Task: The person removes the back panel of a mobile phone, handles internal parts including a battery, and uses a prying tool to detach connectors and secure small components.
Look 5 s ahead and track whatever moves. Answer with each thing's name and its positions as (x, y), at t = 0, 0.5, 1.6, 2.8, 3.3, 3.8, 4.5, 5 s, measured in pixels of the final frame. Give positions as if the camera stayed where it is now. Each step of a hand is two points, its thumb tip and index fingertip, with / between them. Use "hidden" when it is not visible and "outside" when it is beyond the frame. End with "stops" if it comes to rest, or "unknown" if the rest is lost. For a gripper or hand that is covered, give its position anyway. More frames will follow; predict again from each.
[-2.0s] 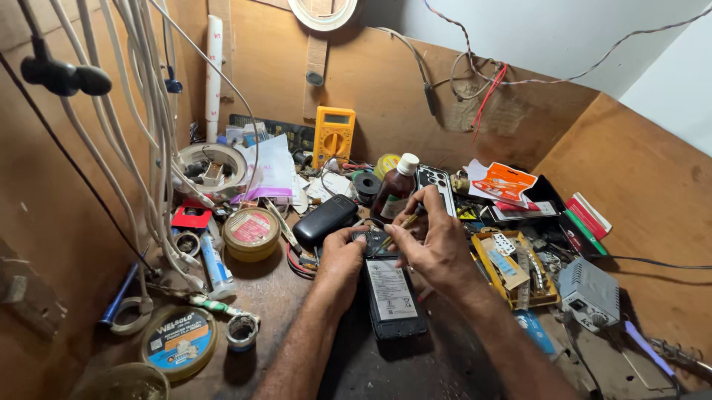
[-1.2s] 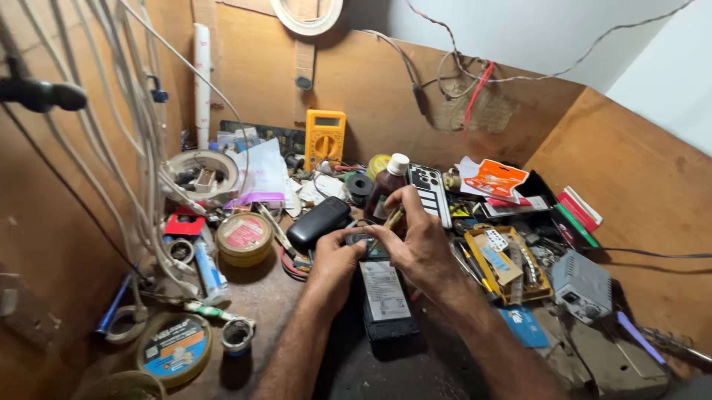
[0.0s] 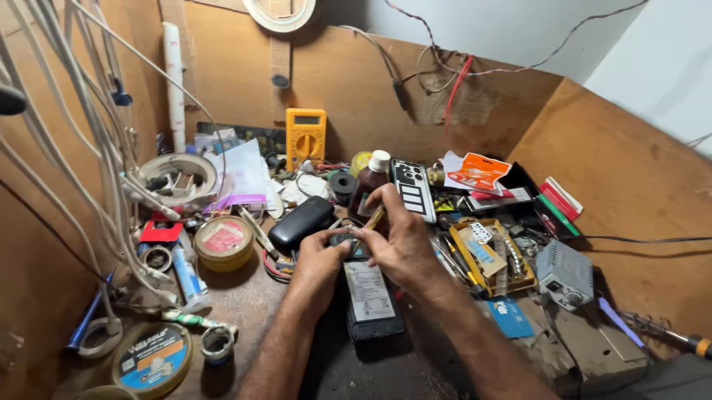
thin yellow-green prying tool: (375, 219) (384, 221) (375, 223) (377, 222) (387, 220) (402, 246) (401, 239) (405, 233)
left hand: (350, 243)/(354, 233) (351, 243)/(354, 233) (349, 247)/(354, 237) (350, 245)/(351, 231) (348, 240)/(353, 228) (352, 234)/(358, 225) (343, 216)/(357, 222) (351, 216)/(363, 214)
right hand: (360, 231)/(371, 211) (363, 232)/(383, 216) (361, 236)/(370, 212) (358, 232)/(378, 213) (367, 223)/(383, 204) (380, 243)/(381, 255) (381, 235)/(384, 243) (388, 219)/(389, 234)

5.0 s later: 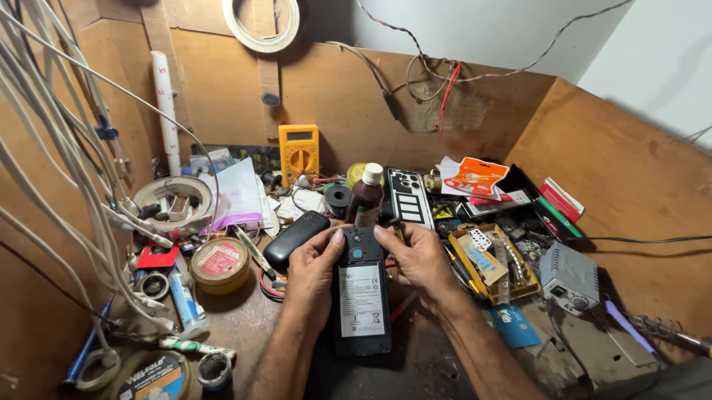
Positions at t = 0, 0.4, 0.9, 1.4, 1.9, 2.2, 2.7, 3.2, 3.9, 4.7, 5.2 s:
smartphone with white-labelled battery: (362, 291) (363, 293) (366, 275) (351, 270) (351, 267) (348, 262) (358, 266) (361, 271) (352, 277) (341, 267) (359, 240)
thin yellow-green prying tool: (397, 242) (397, 237) (396, 232) (392, 268) stops
teal phone back panel with black-and-white inside: (408, 199) (408, 199) (408, 199) (405, 193) (403, 195) (411, 192) (407, 237) (402, 248) (353, 248) (337, 245) hidden
left hand: (341, 232)/(354, 227) (343, 233)/(358, 233) (359, 245)/(362, 238) (316, 231)/(341, 235) (319, 229)/(337, 234) (315, 225)/(339, 226) (328, 226)/(355, 228) (333, 236)/(351, 232) (333, 232)/(357, 236) (299, 221)/(325, 228) (306, 214)/(321, 211)
right hand: (380, 231)/(382, 247) (377, 233)/(380, 244) (393, 228)/(391, 242) (397, 221)/(420, 202) (393, 221)/(428, 192) (402, 227)/(440, 194) (392, 272)/(425, 229) (408, 256)/(414, 245) (341, 296)/(348, 241) (324, 288)/(326, 236) (374, 257)/(376, 238)

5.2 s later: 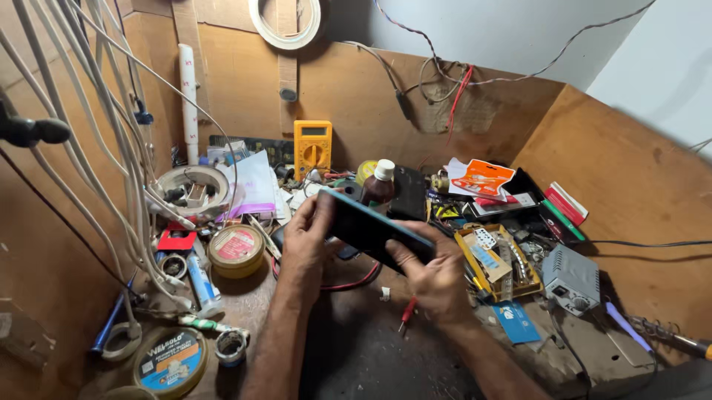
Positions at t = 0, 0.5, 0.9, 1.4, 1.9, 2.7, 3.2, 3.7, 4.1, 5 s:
smartphone with white-labelled battery: (373, 231) (370, 244) (362, 243) (361, 232) (406, 225) (393, 255) (381, 254) (407, 255) (405, 259) (379, 250)
left hand: (323, 204)/(337, 202) (338, 218)/(336, 200) (331, 213)/(329, 194) (347, 220)/(342, 202) (386, 242)/(381, 224) (373, 243)/(376, 231) (369, 241)/(375, 231) (373, 241)/(377, 231) (375, 243)/(377, 230) (368, 237)/(369, 224)
right hand: (388, 248)/(390, 231) (391, 246)/(391, 240) (379, 246)/(376, 233) (381, 247)/(381, 238) (420, 217)/(426, 199) (410, 257)/(414, 246) (388, 253)/(392, 243) (435, 277)/(444, 236) (435, 264)/(437, 247) (388, 247)/(392, 238)

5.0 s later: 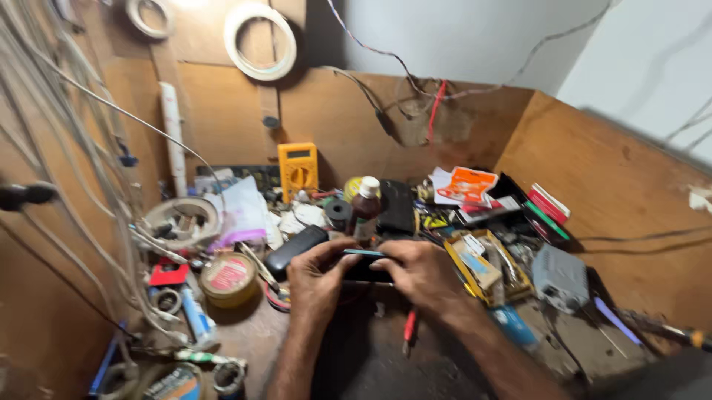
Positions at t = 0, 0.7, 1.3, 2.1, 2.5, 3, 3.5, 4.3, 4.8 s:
smartphone with white-labelled battery: (367, 266) (388, 256) (404, 230) (358, 269) (346, 266) (356, 264) (346, 272) (340, 268) (343, 265)
black flip phone case: (396, 207) (396, 207) (396, 207) (396, 207) (396, 207) (396, 207) (396, 207) (410, 189) (429, 176)
left hand: (355, 254)/(356, 240) (366, 246)/(363, 226) (369, 255)/(368, 254) (311, 233)/(325, 228) (308, 234)/(322, 228) (325, 236)/(326, 222) (321, 240)/(328, 234) stops
right hand: (375, 262)/(378, 253) (389, 249)/(386, 228) (443, 208)/(451, 198) (383, 277)/(382, 259) (355, 273)/(349, 249) (366, 277)/(366, 256) (415, 222)/(413, 223) (410, 202)/(422, 183) (431, 197)/(432, 190)

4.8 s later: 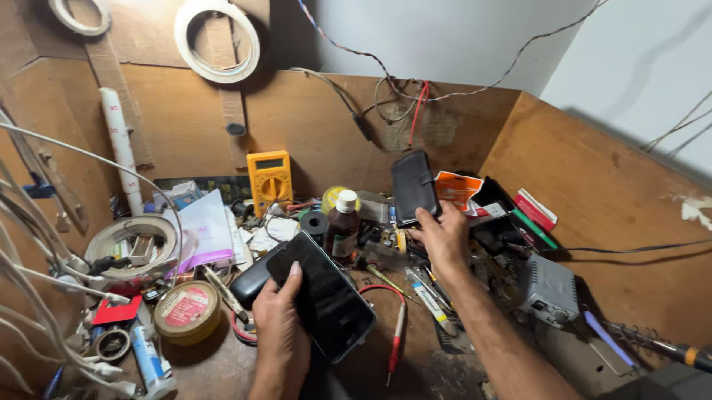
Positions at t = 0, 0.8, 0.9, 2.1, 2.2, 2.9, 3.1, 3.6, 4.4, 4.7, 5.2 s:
smartphone with white-labelled battery: (323, 297) (422, 242) (432, 241) (396, 206) (396, 210) (377, 216) stops
black flip phone case: (415, 188) (465, 219) (471, 222) (417, 204) (417, 207) (396, 202) stops
stack of packaging with orange packet on top: (458, 193) (458, 193) (458, 193) (458, 193) (458, 193) (458, 182) (458, 186) (459, 181) (469, 157) (454, 148) (448, 142)
left hand: (294, 269)/(304, 260) (405, 198)/(392, 206) (418, 202)/(402, 209) (397, 212)/(370, 177) (396, 214)/(370, 180) (475, 226)/(470, 197) (469, 220)/(468, 203) (458, 214)/(466, 182) (450, 189)/(437, 156) (445, 187)/(421, 154) (442, 184)/(415, 158)
right hand: (418, 209)/(418, 201) (466, 253)/(453, 235) (458, 250)/(455, 235) (498, 256)/(496, 241) (517, 248)/(511, 240) (592, 236)/(586, 228) (597, 235)/(592, 227) (579, 221)/(574, 215) (574, 225)/(567, 222) (553, 223)/(549, 220) (493, 177)/(491, 175)

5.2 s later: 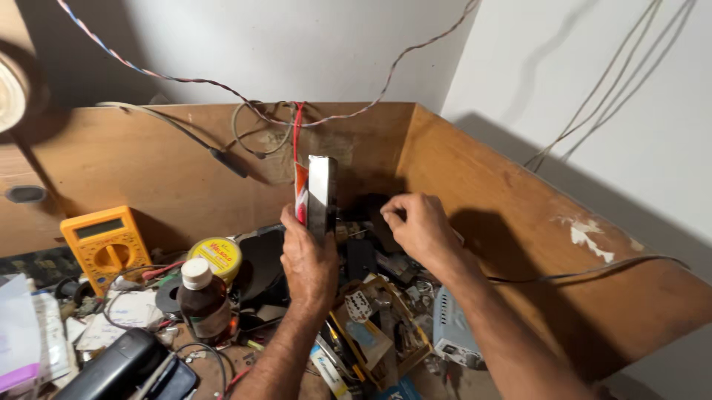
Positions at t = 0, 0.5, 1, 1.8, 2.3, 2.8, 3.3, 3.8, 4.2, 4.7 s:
stack of packaging with orange packet on top: (315, 197) (306, 190) (303, 188) (344, 226) (341, 248) outside stops
black smartphone: hidden hidden hidden (394, 185) (394, 173) (345, 264) outside outside outside outside
left hand: (329, 233)/(292, 206) (326, 234)/(289, 206) (326, 235)/(291, 210) (351, 281)/(345, 244) (366, 282)/(343, 232) (251, 343)/(274, 315) outside/(161, 386) outside/(140, 390) outside outside
right hand: (389, 217)/(387, 213) (357, 220)/(362, 219) (365, 218)/(363, 220) (408, 180)/(415, 175) (405, 164)/(413, 160) (392, 278)/(393, 268) outside outside outside outside

